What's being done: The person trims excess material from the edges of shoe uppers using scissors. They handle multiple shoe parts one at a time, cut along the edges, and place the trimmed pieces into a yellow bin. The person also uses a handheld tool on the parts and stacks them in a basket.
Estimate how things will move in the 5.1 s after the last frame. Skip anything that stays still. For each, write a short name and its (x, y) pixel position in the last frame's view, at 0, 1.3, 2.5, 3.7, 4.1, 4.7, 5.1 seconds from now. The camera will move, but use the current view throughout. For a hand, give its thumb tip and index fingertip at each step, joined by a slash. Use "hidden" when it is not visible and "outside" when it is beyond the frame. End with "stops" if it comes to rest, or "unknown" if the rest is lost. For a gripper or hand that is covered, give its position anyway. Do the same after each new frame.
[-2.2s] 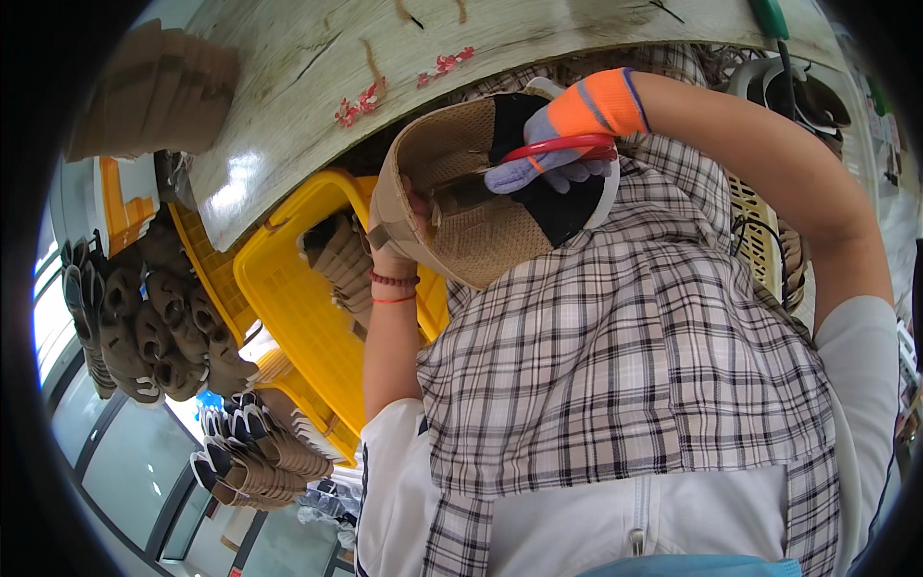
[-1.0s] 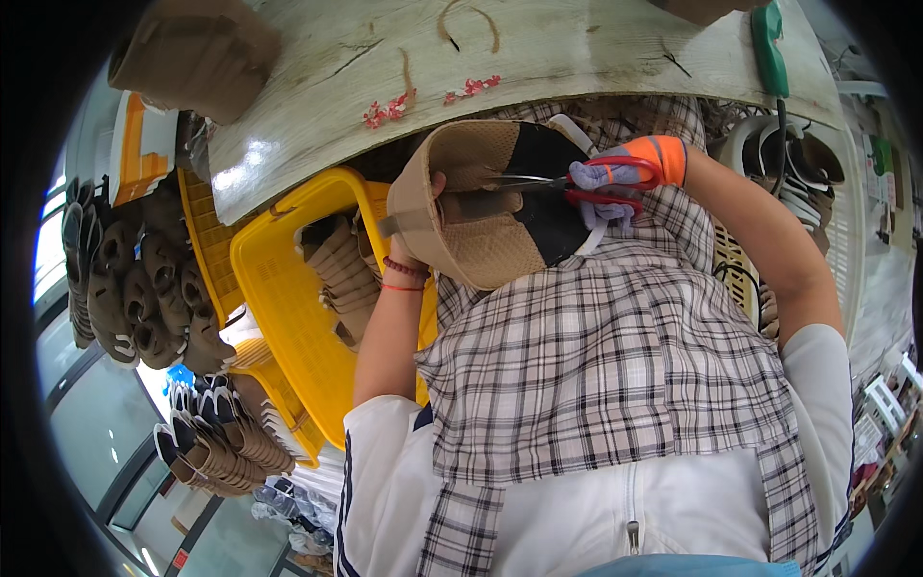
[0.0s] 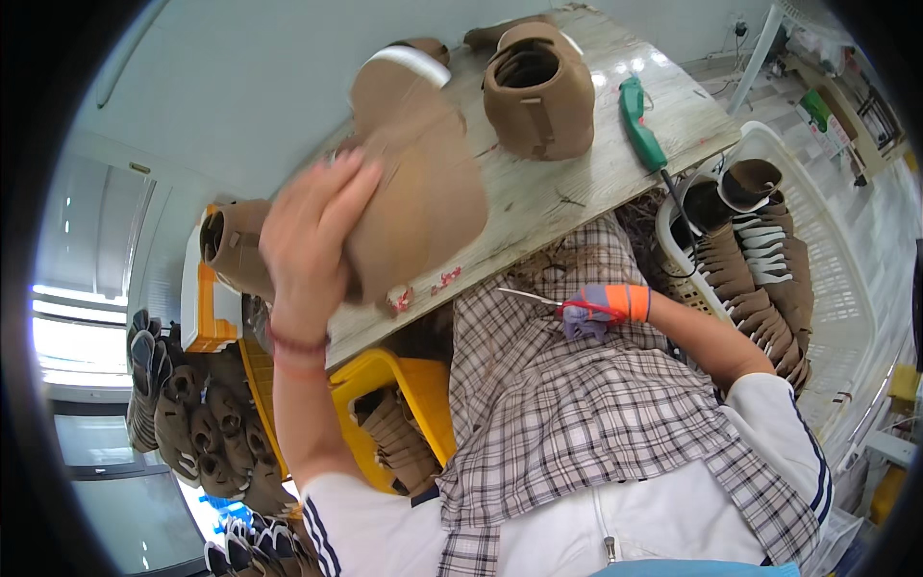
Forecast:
red-handled scissors: (560, 304) (576, 266) (531, 303) (490, 317) (507, 302) (529, 352) (507, 353)
brown shoe upper: (411, 188) (542, 78) hidden hidden hidden hidden hidden
brown shoe upper: hidden (355, 222) (474, 349) (478, 351) (472, 352) (475, 361) (475, 361)
left hand: (358, 207)/(382, 169) (321, 251)/(334, 233) (448, 351)/(445, 333) (428, 352)/(440, 329) (415, 360)/(426, 345) (460, 395)/(456, 388) (458, 396)/(459, 386)
right hand: (568, 318)/(570, 334) (590, 301)/(584, 289) (546, 306)/(542, 282) (512, 313)/(503, 292) (527, 309)/(524, 291) (549, 351)/(546, 329) (529, 346)/(520, 328)

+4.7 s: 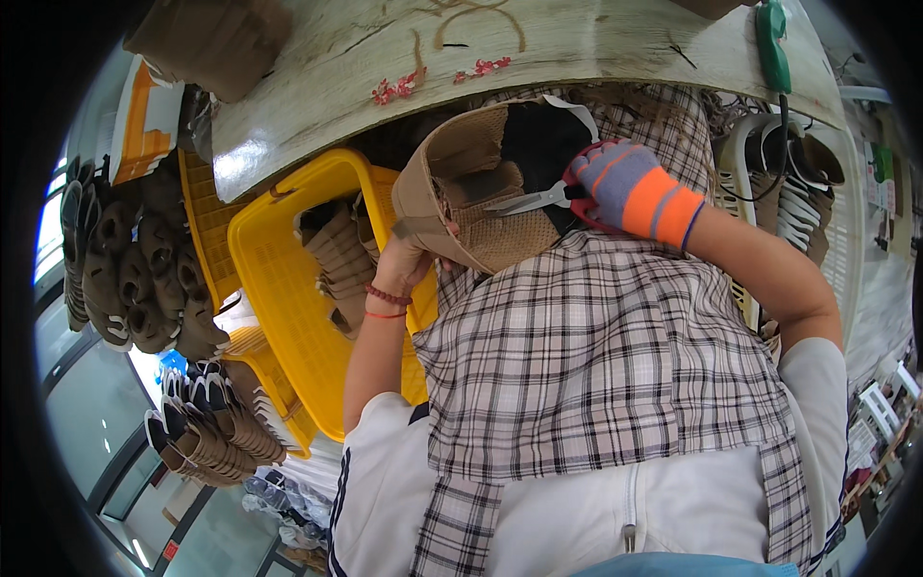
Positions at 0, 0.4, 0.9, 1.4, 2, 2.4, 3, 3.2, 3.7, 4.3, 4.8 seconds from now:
red-handled scissors: (558, 195) (534, 187) (537, 170) (519, 188) (550, 175) (519, 154) (564, 180) (575, 167) (566, 165) (578, 187) (575, 186)
left hand: (449, 224)/(444, 213) (443, 224)/(445, 211) (440, 224)/(442, 211) (449, 223)/(447, 208) (431, 198)/(436, 180) (411, 157)/(424, 147) (432, 155)/(429, 130) (444, 146)/(438, 121) (430, 175)/(432, 147) (461, 236)/(462, 193) (464, 234)/(467, 189)
right hand: (585, 204)/(589, 175) (567, 188)/(562, 162) (565, 200)/(572, 156) (545, 217)/(558, 171) (559, 201)/(594, 188) (535, 173)/(566, 193) (561, 187)/(606, 219) (585, 153)/(611, 215) (583, 189)/(598, 167) (606, 188)/(602, 164) (597, 201)/(606, 180)

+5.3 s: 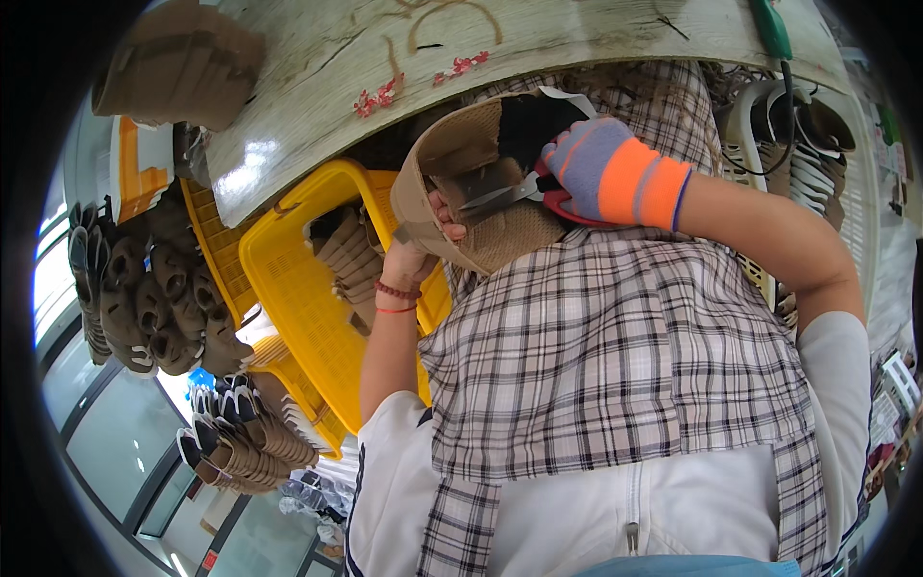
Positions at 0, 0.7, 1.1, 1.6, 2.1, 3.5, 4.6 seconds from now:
red-handled scissors: (528, 188) (554, 151) (598, 138) (582, 156) (606, 166) (595, 142) (513, 129)
brown shoe upper: (479, 183) (475, 167) (375, 72) hidden outside hidden hidden
left hand: (460, 233)/(456, 192) (444, 209)/(438, 182) (214, 72)/(239, 32) unknown
right hand: (567, 195)/(565, 163) (562, 176)/(584, 161) (587, 170)/(602, 151) (573, 178)/(586, 162) (594, 180)/(605, 172) (614, 160)/(618, 127) (548, 125)/(541, 102)

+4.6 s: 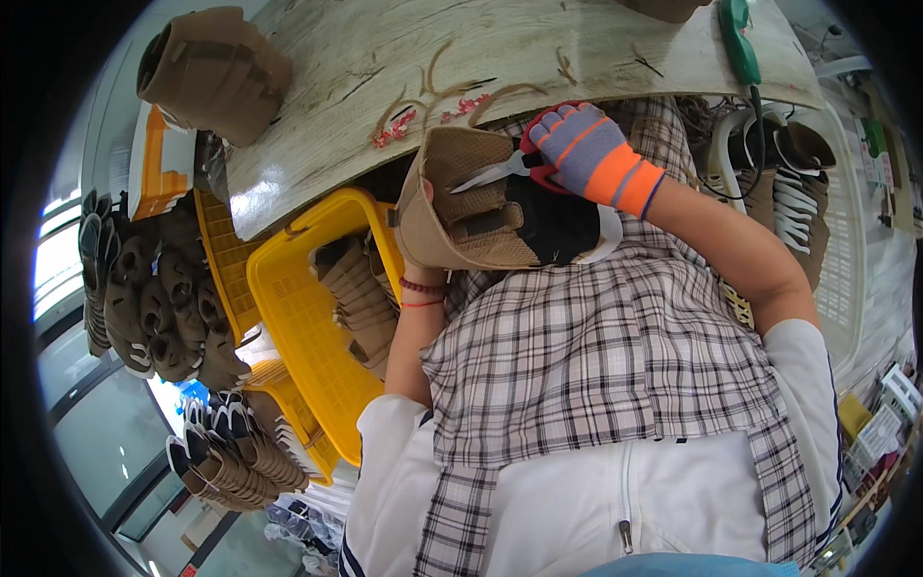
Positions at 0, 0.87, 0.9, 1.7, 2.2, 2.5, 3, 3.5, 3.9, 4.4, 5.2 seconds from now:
red-handled scissors: (518, 163) (567, 165) (567, 168) (571, 142) (549, 219) (558, 210) (559, 199) (509, 215) (550, 189) (560, 205) (517, 212)
brown shoe upper: (485, 205) (482, 202) (482, 202) (474, 198) (463, 215) (462, 214) (472, 211) (477, 209) (487, 206) (483, 208) (475, 210)
left hand: (422, 184)/(427, 166) (429, 191)/(425, 171) (429, 191)/(426, 171) (423, 202)/(421, 183) (451, 256)/(441, 243) (452, 257)/(443, 244) (445, 255)/(447, 238) stops
right hand: (548, 160)/(542, 140) (587, 176)/(589, 145) (584, 177)/(586, 147) (584, 165)/(591, 141) (576, 226)/(575, 195) (579, 219)/(583, 191) (589, 217)/(586, 186) (550, 203)/(539, 184) (575, 204)/(576, 175) (578, 224)/(591, 195) (543, 246)/(554, 194)

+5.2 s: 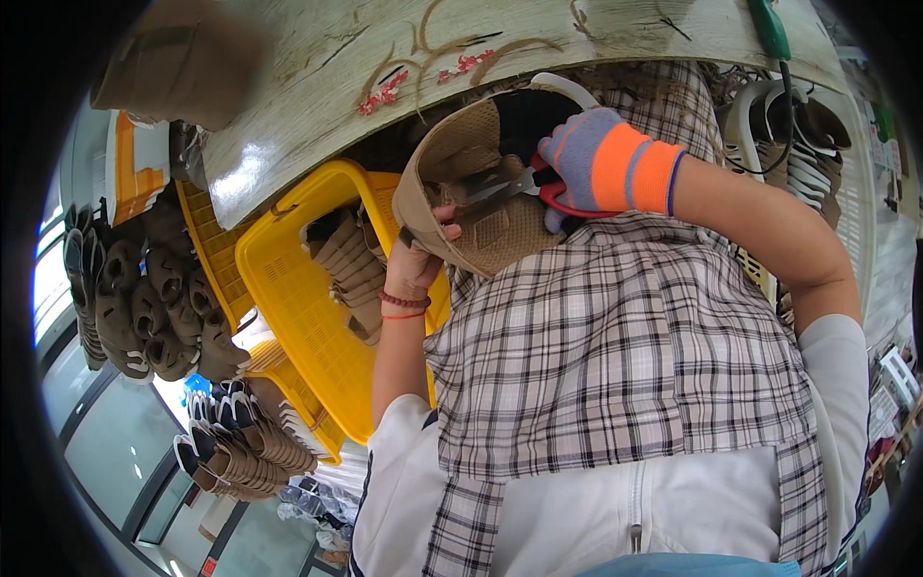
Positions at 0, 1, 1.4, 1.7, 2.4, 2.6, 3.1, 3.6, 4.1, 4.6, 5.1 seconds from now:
red-handled scissors: (525, 182) (544, 171) (517, 156) (519, 159) (570, 148) (557, 141) (612, 163) (596, 139) (615, 143) (627, 119) (652, 91)
brown shoe upper: (479, 183) (483, 179) (477, 183) (479, 184) (483, 169) (476, 165) (383, 219) hidden hidden hidden hidden
left hand: (451, 229)/(448, 210) (413, 194)/(430, 181) (397, 170)/(414, 161) (407, 167)/(424, 161) (440, 155)/(423, 127) (437, 154)/(420, 129) (330, 197)/(346, 157) unknown
right hand: (555, 220)/(566, 162) (561, 190)/(590, 181) (522, 176)/(573, 186) (510, 185)/(578, 186) (570, 138)/(610, 192) (562, 134)/(602, 178) (624, 190)/(617, 173) (602, 160)/(591, 172) (631, 168)/(609, 170) (634, 141)/(605, 162) (657, 128)/(645, 149)

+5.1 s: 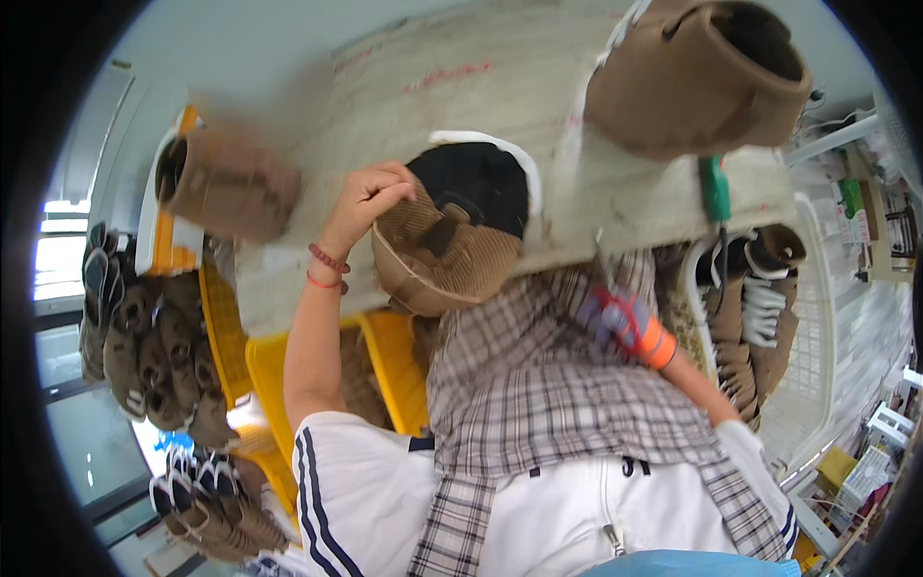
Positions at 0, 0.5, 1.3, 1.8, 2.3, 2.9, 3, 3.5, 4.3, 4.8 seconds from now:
red-handled scissors: (606, 281) (578, 328) (535, 315) (542, 315) (511, 317) (503, 313) (519, 307) (538, 356) (503, 361) (515, 337)
brown shoe upper: (454, 224) (481, 331) (474, 339) (475, 337) (477, 335) (477, 337) (467, 330) (475, 342) stops
left hand: (404, 179)/(402, 194) (414, 346)/(423, 324) (436, 338)/(445, 326) (432, 339)/(450, 315) (438, 339)/(441, 316) (433, 339)/(433, 318) (422, 345)/(428, 322) (443, 394)/(441, 381) stops
right hand: (605, 316)/(598, 327) (589, 348)/(590, 324) (562, 325)/(557, 296) (561, 320)/(564, 295) (534, 320)/(535, 296) (530, 317)/(530, 297) (539, 321)/(542, 300) (560, 362)/(558, 338) (535, 359)/(527, 340) (537, 356)/(540, 322)

